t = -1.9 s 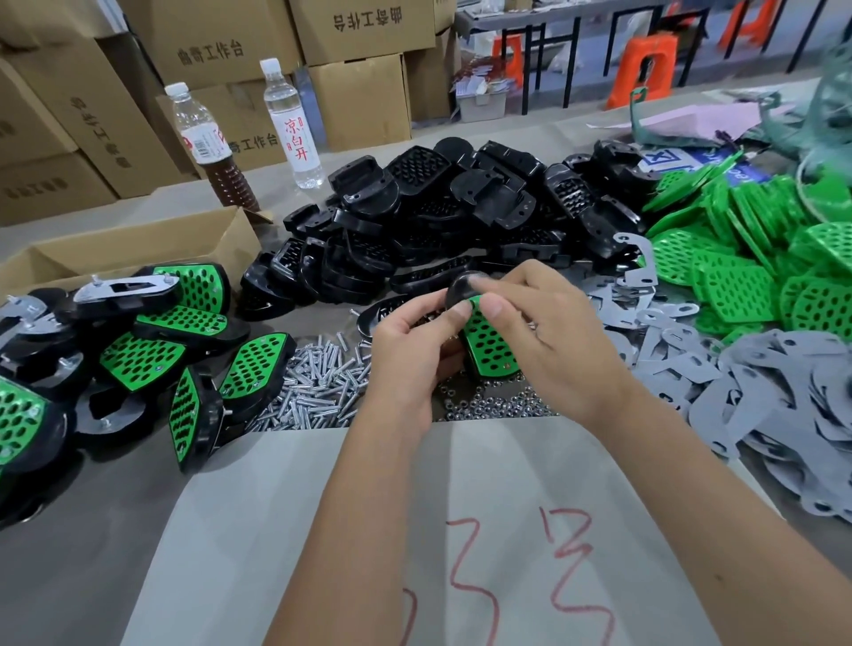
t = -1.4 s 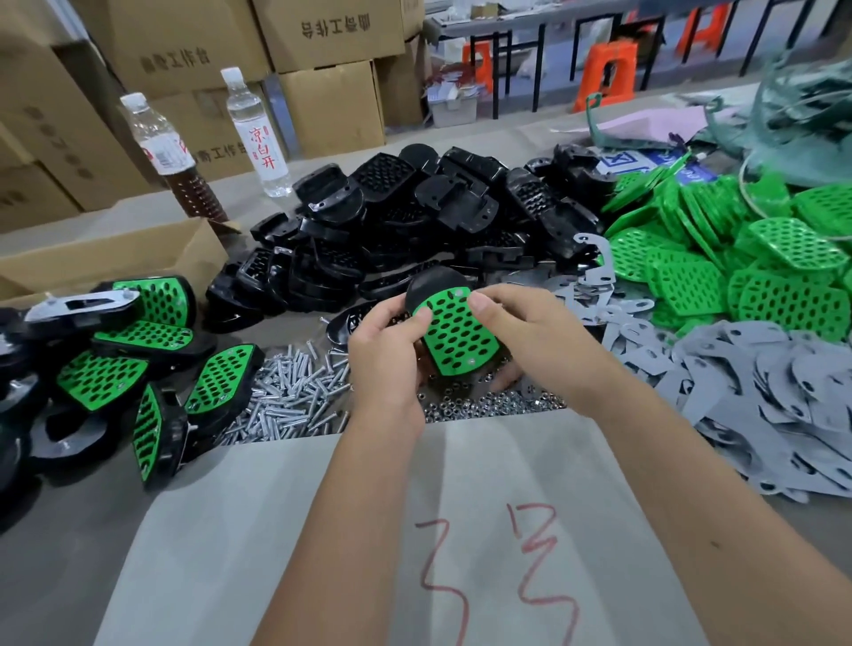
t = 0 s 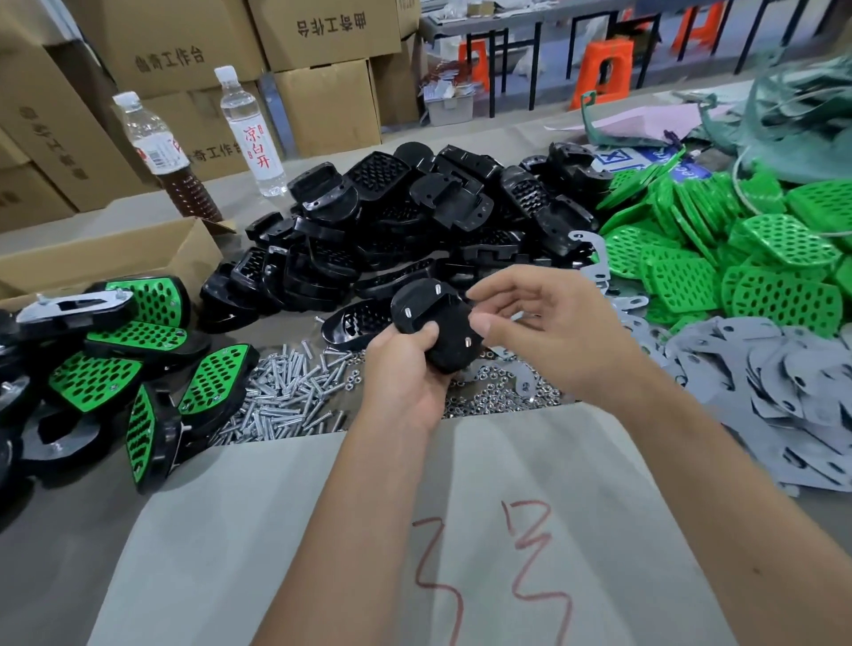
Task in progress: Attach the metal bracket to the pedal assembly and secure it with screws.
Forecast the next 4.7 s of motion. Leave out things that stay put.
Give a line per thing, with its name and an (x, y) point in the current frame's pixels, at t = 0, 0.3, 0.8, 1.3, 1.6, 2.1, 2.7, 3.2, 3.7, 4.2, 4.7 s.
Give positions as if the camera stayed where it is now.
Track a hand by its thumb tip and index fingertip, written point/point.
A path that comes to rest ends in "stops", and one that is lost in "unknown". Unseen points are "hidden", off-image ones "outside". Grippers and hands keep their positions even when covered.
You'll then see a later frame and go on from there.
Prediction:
black pedal base with green perforated pad: (437, 324) (512, 327) (547, 310) (523, 314) (544, 319) (578, 323) (540, 316) (427, 321) (456, 335) (453, 327) (448, 327)
L-shaped metal bracket: hidden hidden hidden hidden hidden hidden (697, 240) (488, 283) (485, 317) (474, 326) (468, 325)
shiny L-shaped metal bracket: hidden hidden hidden (615, 277) (611, 307) (610, 296) stops
left hand: (434, 333)/(442, 311) (502, 336)/(511, 307) (542, 320)/(550, 293) (515, 325)/(521, 300) (535, 330)/(543, 301) (568, 336)/(579, 308) (532, 327)/(543, 299) (421, 333)/(434, 307) (444, 338)/(461, 323) (448, 335)/(467, 304) (441, 337)/(456, 302)
right hand: (477, 321)/(474, 301) (600, 351)/(613, 344) (607, 340)/(629, 318) (632, 298)/(644, 269) (649, 320)/(661, 297) (667, 333)/(704, 320) (703, 235)/(700, 227) (512, 303)/(482, 272) (490, 284)/(480, 332) (475, 309)/(480, 337) (476, 314)/(474, 333)

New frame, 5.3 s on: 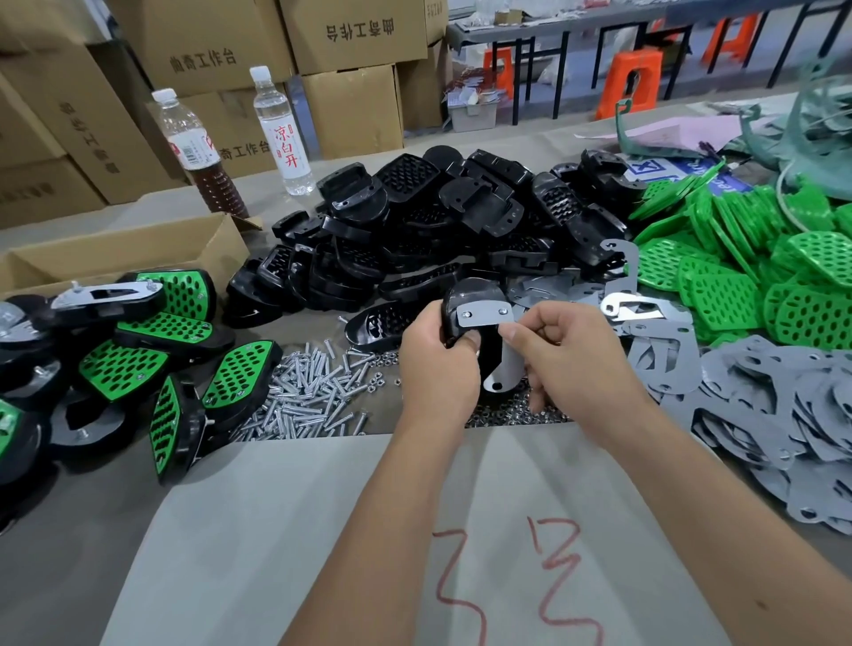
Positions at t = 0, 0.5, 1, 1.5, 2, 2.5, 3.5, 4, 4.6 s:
black pedal base with green perforated pad: (479, 333) (484, 338) (484, 341) (478, 345) (478, 348) (474, 341) (477, 343) (458, 313) (457, 312)
L-shaped metal bracket: (501, 330) (506, 332) (505, 336) (498, 339) (499, 341) (492, 338) (495, 340) (478, 303) (479, 302)
left hand: (470, 339)/(487, 304) (497, 365)/(498, 312) (496, 379)/(490, 321) (493, 382)/(491, 320) (491, 385)/(494, 320) (493, 360)/(489, 310) (494, 361)/(494, 312) (483, 322)/(459, 286) (481, 325)/(457, 284)
right hand: (506, 324)/(512, 349) (510, 325)/(510, 349) (510, 325)/(512, 347) (498, 328)/(507, 347) (505, 329)/(518, 355) (496, 329)/(510, 354) (494, 327)/(517, 358) (489, 317)/(483, 361) (487, 329)/(502, 372)

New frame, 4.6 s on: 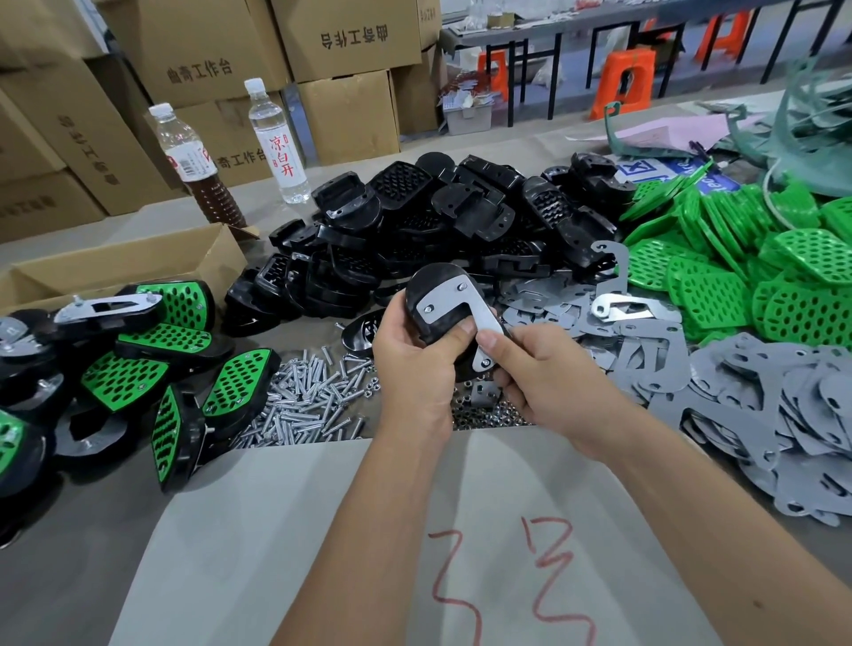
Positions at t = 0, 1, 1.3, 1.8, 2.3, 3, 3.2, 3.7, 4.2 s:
black pedal base with green perforated pad: (450, 317) (480, 302) (479, 302) (480, 302) (477, 322) (485, 319) (490, 318) (488, 316) (527, 282)
L-shaped metal bracket: (471, 306) (498, 284) (496, 286) (498, 287) (490, 306) (500, 303) (505, 303) (504, 306) (547, 272)
left hand: (473, 328)/(449, 289) (503, 334)/(507, 318) (489, 338)/(498, 317) (495, 335)/(490, 318) (450, 313)/(458, 337) (460, 314)/(467, 321) (466, 314)/(478, 317) (457, 312)/(472, 313) (473, 296)/(484, 300)
right hand: (480, 333)/(495, 374) (509, 306)/(514, 336) (509, 315)/(504, 333) (511, 319)/(505, 326) (501, 330)/(500, 341) (505, 333)/(483, 299) (508, 336)/(488, 298) (503, 341)/(491, 296) (543, 307)/(536, 267)

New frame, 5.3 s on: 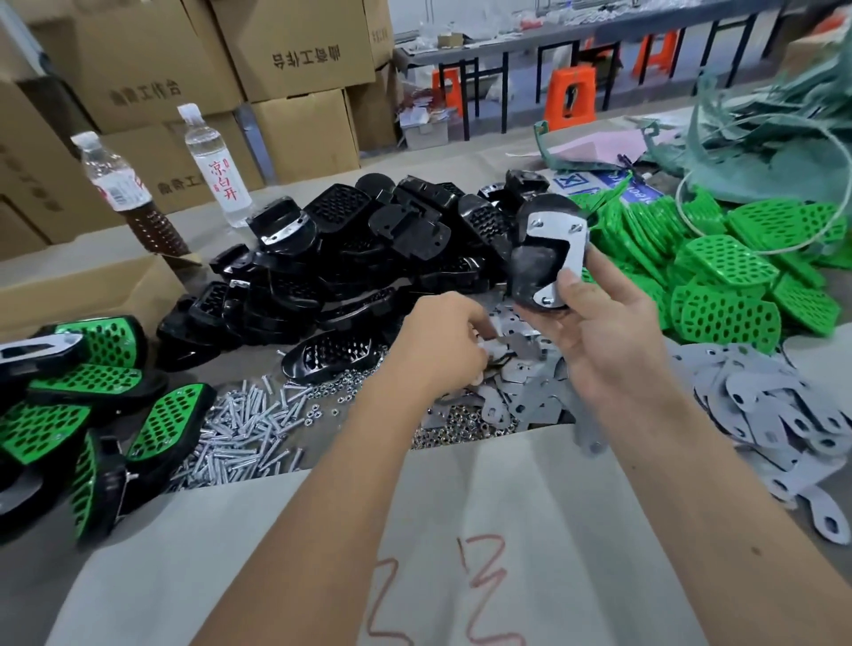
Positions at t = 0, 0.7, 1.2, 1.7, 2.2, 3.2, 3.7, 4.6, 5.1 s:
black pedal base with green perforated pad: (547, 254) (435, 328) (426, 335) (413, 337) (402, 346) (395, 338) (384, 337) (392, 362) (417, 370)
L-shaped metal bracket: (570, 245) (451, 319) (444, 326) (432, 326) hidden hidden hidden hidden hidden
shiny L-shaped metal bracket: (490, 349) (418, 340) (409, 346) (396, 347) (392, 354) (386, 350) (373, 346) (377, 373) (402, 384)
left hand: (472, 348)/(498, 338) (422, 351)/(421, 361) (420, 340)/(409, 376) (425, 327)/(382, 350) (399, 319)/(397, 343) (389, 334)/(397, 331) (376, 328)/(385, 321) (382, 348)/(392, 342) (416, 356)/(419, 350)
right hand: (555, 281)/(562, 246) (449, 337)/(454, 299) (441, 348)/(447, 300) (432, 352)/(438, 306) (431, 369)/(427, 320) (427, 365)/(418, 318) (427, 350)/(428, 315) (441, 340)/(440, 325) (431, 342)/(432, 331)

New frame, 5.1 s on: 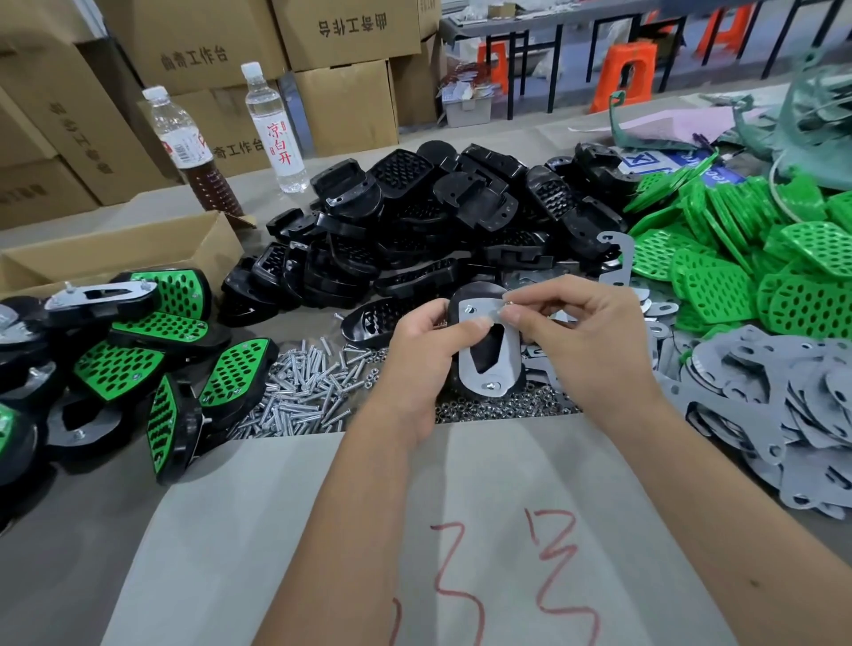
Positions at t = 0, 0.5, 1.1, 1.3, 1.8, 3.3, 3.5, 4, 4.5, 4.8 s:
left hand: (484, 326)/(486, 321) (482, 327)/(485, 319) (487, 326)/(488, 317) (483, 326)/(488, 320) (472, 320)/(476, 315) (494, 316)/(460, 338) (498, 318)/(456, 343) (488, 319)/(459, 338) stops
right hand: (504, 312)/(507, 301) (504, 316)/(506, 305) (501, 310)/(500, 299) (500, 310)/(506, 310) (550, 261)/(536, 341) (509, 301)/(520, 318) (510, 294)/(522, 326) (504, 316)/(498, 292) (508, 321)/(489, 279) (505, 316)/(495, 275)

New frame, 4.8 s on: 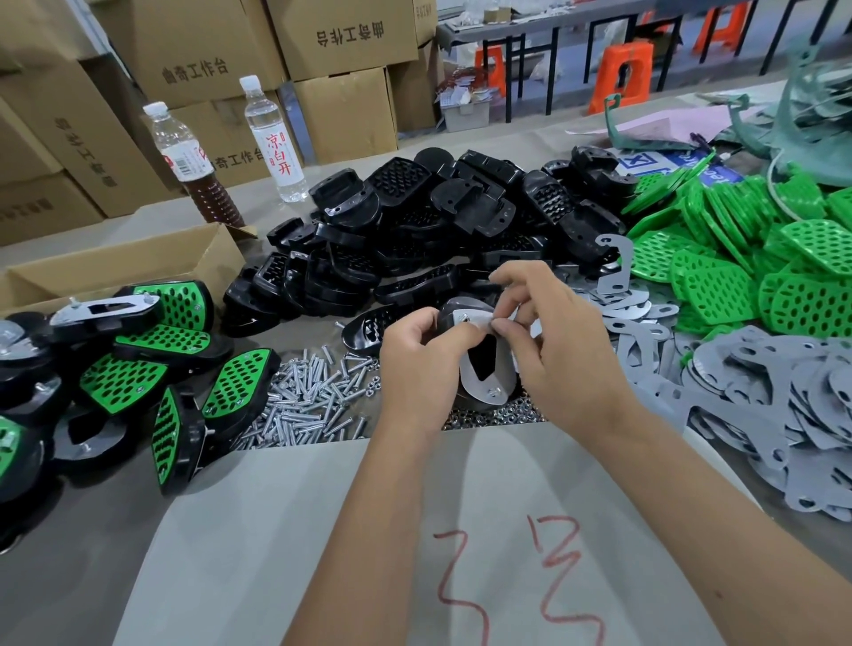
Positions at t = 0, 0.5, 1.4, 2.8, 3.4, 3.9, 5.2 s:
black pedal base with green perforated pad: (478, 350) (492, 355) (479, 351) (475, 351) (435, 330) (409, 325) (483, 304)
shiny L-shaped metal bracket: (470, 361) (490, 369) (477, 365) (471, 366) (434, 342) (411, 333) (499, 301)
left hand: (485, 326)/(462, 346) (505, 327)/(475, 354) (494, 327)/(470, 347) (484, 329)/(454, 349) (440, 313)/(429, 329) (412, 305)/(408, 316) (487, 317)/(481, 293)
right hand: (504, 322)/(493, 282) (511, 301)/(512, 279) (506, 319)/(491, 283) (506, 327)/(476, 288) (476, 337)/(490, 319) (445, 417)/(440, 422) (500, 318)/(507, 308)

